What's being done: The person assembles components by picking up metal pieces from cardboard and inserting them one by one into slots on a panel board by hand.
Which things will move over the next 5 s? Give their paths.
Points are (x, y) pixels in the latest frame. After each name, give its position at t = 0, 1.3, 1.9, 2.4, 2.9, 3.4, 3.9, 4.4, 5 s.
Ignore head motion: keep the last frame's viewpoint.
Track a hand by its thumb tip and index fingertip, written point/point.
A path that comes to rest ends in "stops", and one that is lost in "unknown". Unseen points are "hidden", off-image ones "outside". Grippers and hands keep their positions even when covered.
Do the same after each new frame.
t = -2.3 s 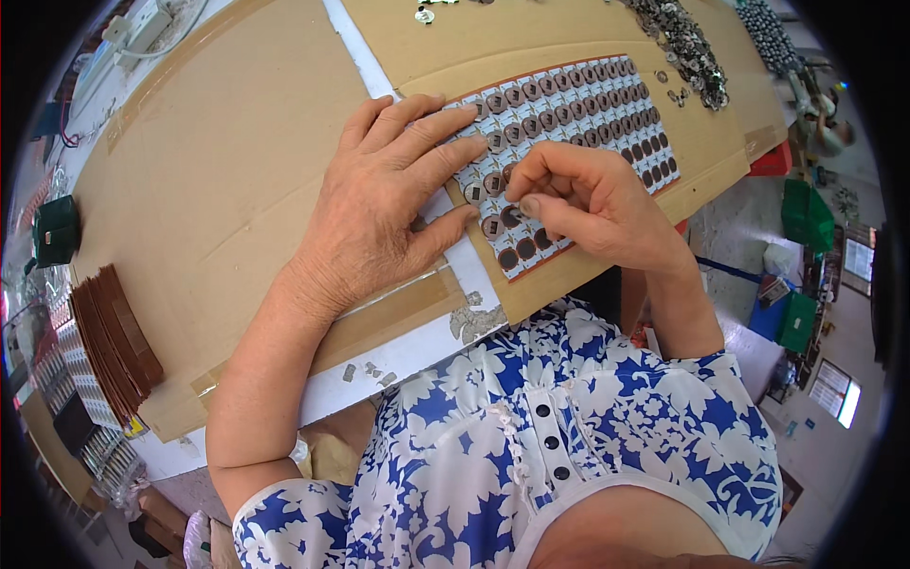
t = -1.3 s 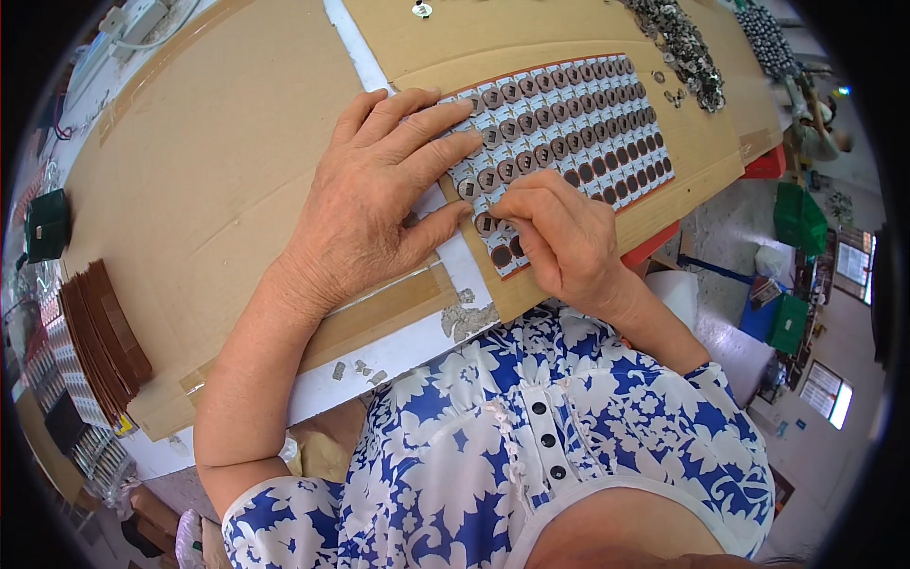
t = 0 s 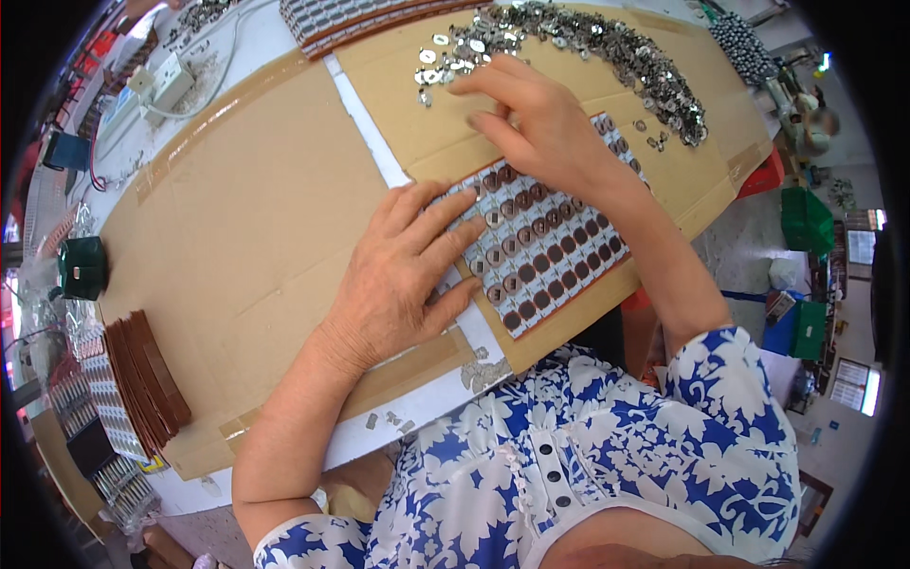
oval metal piece: hidden (526, 274) (546, 299) stops
oval metal piece: hidden hidden hidden (480, 141) (487, 149) (565, 278) (577, 271) (553, 290) (553, 287)
bunch of metal pieces: hidden hidden (489, 66) (578, 89) (574, 105) stops
left hand: (464, 283)/(479, 224) (484, 308)/(481, 221) (502, 330)/(510, 247) (493, 331)/(501, 247) (499, 330)/(506, 252) (502, 335)/(539, 293) (499, 333)/(535, 293) (498, 331)/(534, 291) (503, 335)/(536, 301)
right hand: (478, 112)/(472, 103) (540, 281)/(533, 268) (480, 106)/(476, 62) (587, 110)/(587, 104) (500, 144)/(486, 135) (567, 280)/(554, 263) (580, 267)/(571, 259) (564, 291)/(556, 282) (559, 300)/(557, 284)

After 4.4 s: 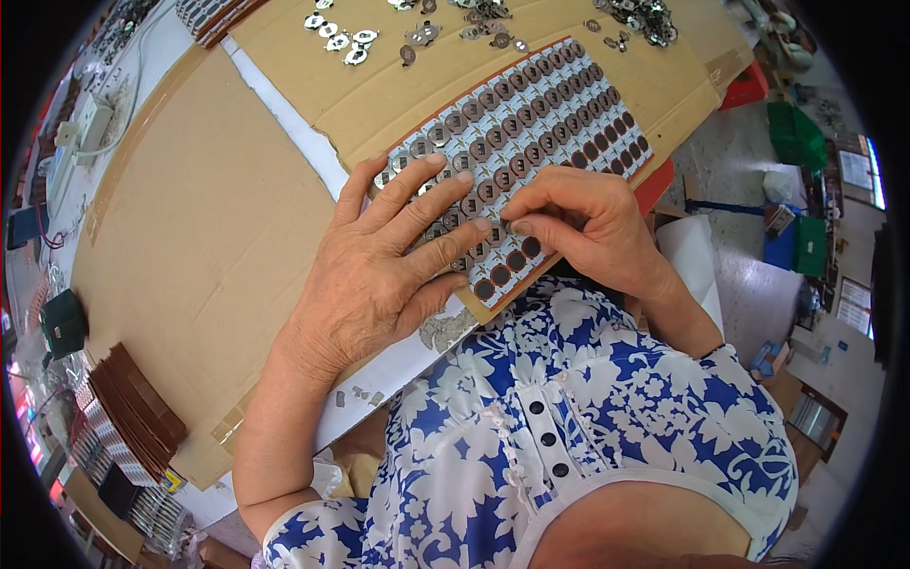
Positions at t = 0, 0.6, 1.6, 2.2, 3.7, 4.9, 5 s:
oval metal piece: (510, 223) (510, 220) (535, 183) (528, 205) stops
oval metal piece: hidden hidden hidden hidden (549, 167) (541, 194) (541, 194)
right hand: (525, 222)/(512, 213) (521, 234)/(512, 217) (538, 180)/(532, 177) (537, 211)/(530, 196) (547, 172)/(538, 165) (442, 52)/(430, 45) (424, 48)/(401, 41)

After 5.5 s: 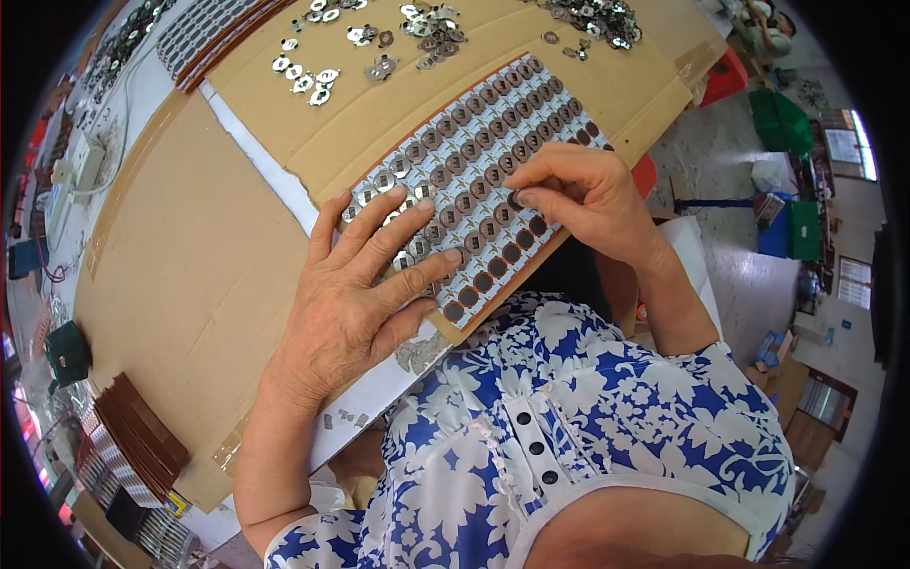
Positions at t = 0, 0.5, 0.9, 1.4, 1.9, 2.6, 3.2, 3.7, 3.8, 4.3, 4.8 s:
oval metal piece: (550, 37) (550, 37) (550, 37) (550, 37) (550, 37) (525, 191) (504, 198) stops
oval metal piece: hidden hidden hidden (574, 58) (574, 58) (574, 58) (574, 58) (587, 70) (587, 83) (559, 113) (507, 190)
left hand: (430, 308)/(455, 261) (428, 312)/(453, 265) (419, 315)/(451, 267) (421, 324)/(444, 275) (418, 314)/(445, 267) (415, 313)/(443, 265) (402, 319)/(429, 271) (407, 332)/(380, 263) (402, 309)/(383, 249) (437, 266)/(457, 223) (450, 260)/(472, 223)
right hand: (525, 198)/(512, 187) (525, 210)/(515, 192) (526, 213)/(525, 202) (523, 220)/(516, 207) (558, 38)/(550, 24) (530, 195)/(524, 185) (560, 114)/(557, 103) (592, 73)/(587, 71) (598, 87)/(597, 85) (560, 119)/(558, 105) (514, 182)/(509, 177)

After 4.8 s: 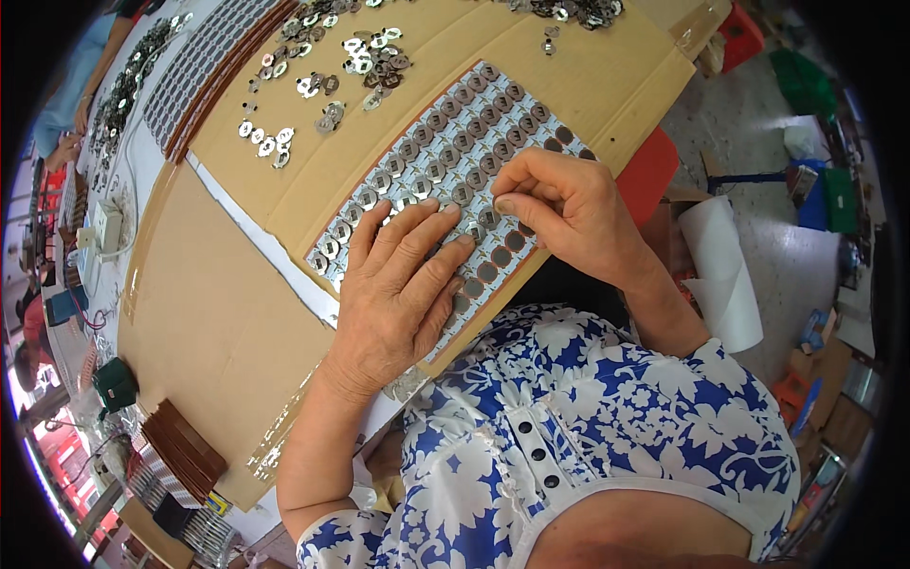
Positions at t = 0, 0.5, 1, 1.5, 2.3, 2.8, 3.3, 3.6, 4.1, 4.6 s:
oval metal piece: (549, 47) (549, 47) (549, 47) (546, 96) (512, 191) stops
oval metal piece: (552, 31) (552, 31) (552, 31) (552, 31) (552, 31) (552, 31) (560, 53) (540, 172) (521, 179) (525, 176)
right hand: (506, 197)/(501, 193) (507, 199)/(504, 192) (520, 184)/(515, 173) (553, 97)/(547, 93) (524, 188)/(526, 183) (538, 172)/(525, 163) (561, 56)/(560, 50) (551, 161)/(538, 151) (529, 180)/(518, 175) (534, 184)/(535, 171)

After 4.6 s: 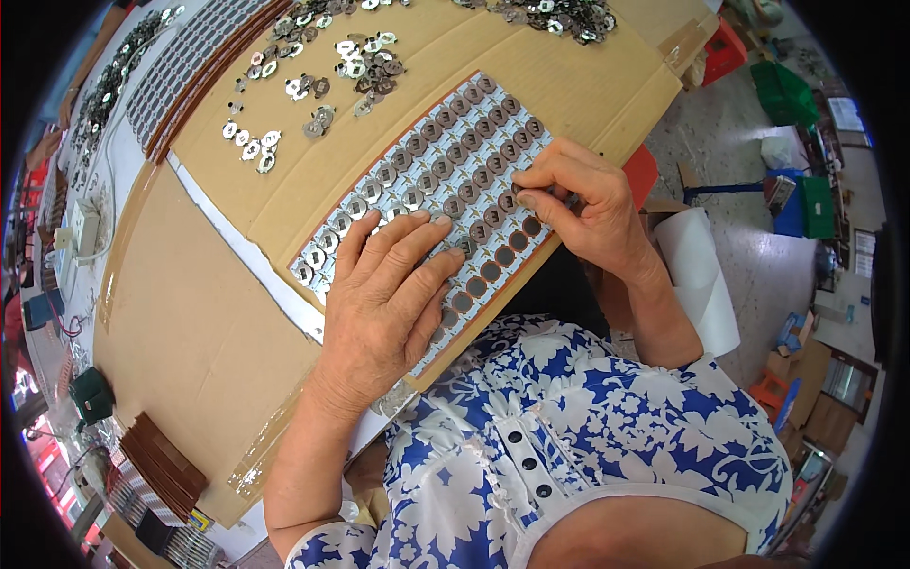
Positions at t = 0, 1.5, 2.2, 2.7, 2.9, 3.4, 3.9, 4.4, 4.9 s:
oval metal piece: hidden (510, 88) (533, 172) (531, 183) stops
oval metal piece: hidden hidden hidden hidden hidden (477, 48) (477, 48) (512, 69) (529, 69)
right hand: (526, 195)/(527, 182) (528, 97)/(512, 76) (541, 171)/(525, 171) (545, 179)/(531, 170) (547, 191)/(540, 183) (538, 176)/(533, 164) (524, 126)/(527, 120) (528, 67)/(523, 59) (533, 75)/(533, 64)

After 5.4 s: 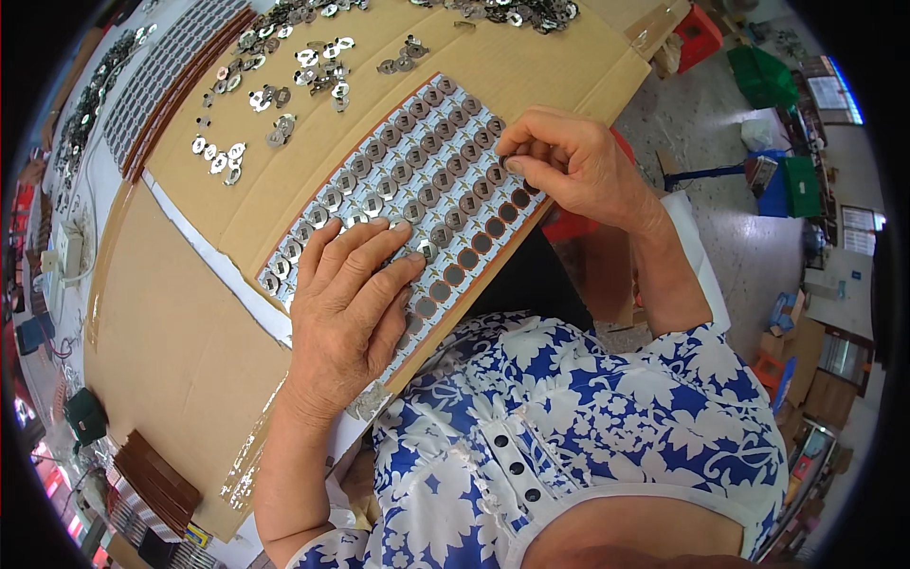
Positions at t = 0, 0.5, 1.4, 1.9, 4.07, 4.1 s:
oval metal piece: hidden hidden (511, 61) (528, 101) (538, 177) (538, 177)
right hand: (514, 159)/(503, 149) (515, 171)/(520, 169) (520, 54)/(506, 59) (539, 93)/(526, 76) (547, 181)/(546, 170) (547, 183)/(546, 172)

